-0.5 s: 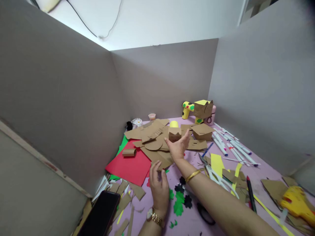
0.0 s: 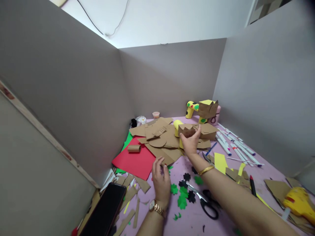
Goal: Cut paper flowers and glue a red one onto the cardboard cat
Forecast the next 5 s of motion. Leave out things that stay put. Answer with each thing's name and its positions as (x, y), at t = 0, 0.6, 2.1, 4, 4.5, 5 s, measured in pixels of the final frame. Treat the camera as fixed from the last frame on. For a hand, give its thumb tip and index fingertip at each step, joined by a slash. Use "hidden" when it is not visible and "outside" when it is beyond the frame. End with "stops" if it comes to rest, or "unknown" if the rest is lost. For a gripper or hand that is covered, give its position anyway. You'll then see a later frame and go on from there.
yellow and brown cardboard cat: (185, 130) (213, 155) outside stops
yellow hot glue gun: (299, 204) (299, 204) (299, 204) (312, 208) (304, 202) hidden
left hand: (164, 166)/(164, 159) (173, 206)/(175, 196) (145, 221)/(149, 197) outside outside outside
right hand: (181, 133)/(199, 125) (234, 163)/(253, 144) outside/(228, 198) outside (307, 212)/(306, 203) unknown

